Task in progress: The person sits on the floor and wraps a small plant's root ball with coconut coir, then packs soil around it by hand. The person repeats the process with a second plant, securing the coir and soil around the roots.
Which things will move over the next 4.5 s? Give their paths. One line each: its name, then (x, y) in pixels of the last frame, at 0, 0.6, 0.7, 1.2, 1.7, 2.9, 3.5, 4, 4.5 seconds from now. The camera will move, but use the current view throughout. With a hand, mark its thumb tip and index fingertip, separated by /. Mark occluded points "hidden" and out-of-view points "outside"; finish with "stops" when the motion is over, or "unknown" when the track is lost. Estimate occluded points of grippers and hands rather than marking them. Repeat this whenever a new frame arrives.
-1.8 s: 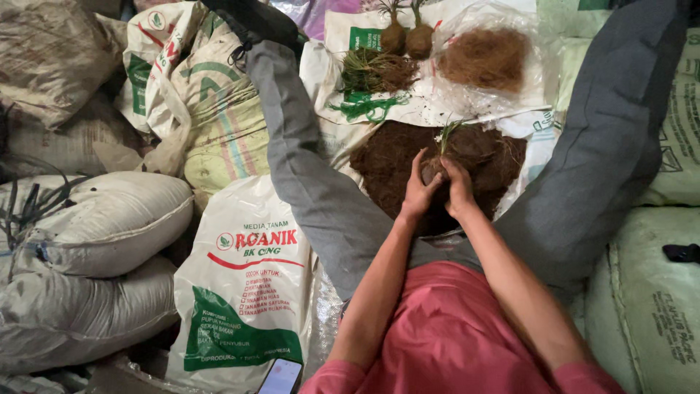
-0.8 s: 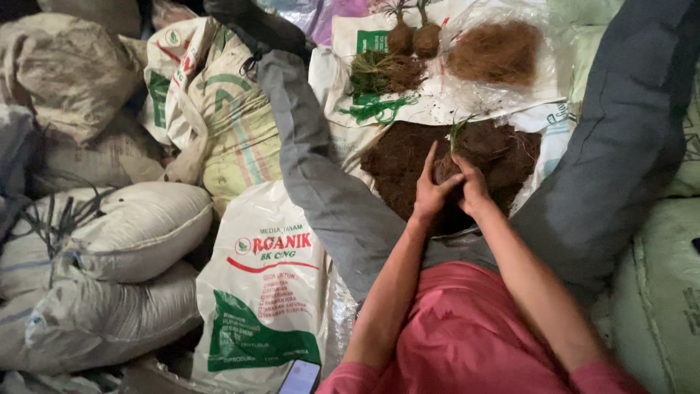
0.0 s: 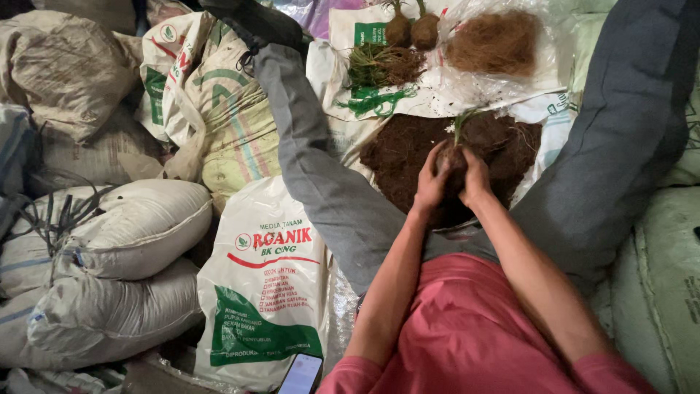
left hand: (450, 162)/(445, 143) (440, 156)/(448, 147) (435, 154)/(443, 144) (429, 152)/(448, 148) (429, 149)/(451, 153) (440, 157)/(428, 142) (457, 167)/(433, 141) (448, 161)/(436, 144) (453, 162)/(445, 145)

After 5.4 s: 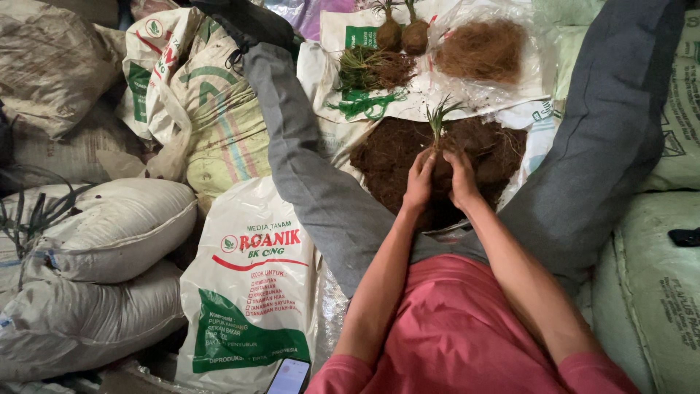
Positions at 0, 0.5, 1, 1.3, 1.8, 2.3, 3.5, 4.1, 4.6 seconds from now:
left hand: (433, 157)/(436, 147) (439, 160)/(437, 150) (422, 154)/(432, 148) (430, 157)/(436, 149) (421, 153)/(435, 157) (432, 160)/(439, 156) (421, 155)/(437, 145) (438, 158)/(447, 152) (417, 154)/(432, 145)
right hand: (449, 155)/(443, 145) (453, 152)/(447, 144) (467, 148)/(444, 148) (459, 154)/(447, 152) (448, 151)/(441, 150) (450, 149)/(442, 158) (429, 161)/(437, 154) (446, 158)/(439, 157) (425, 166)/(432, 153)

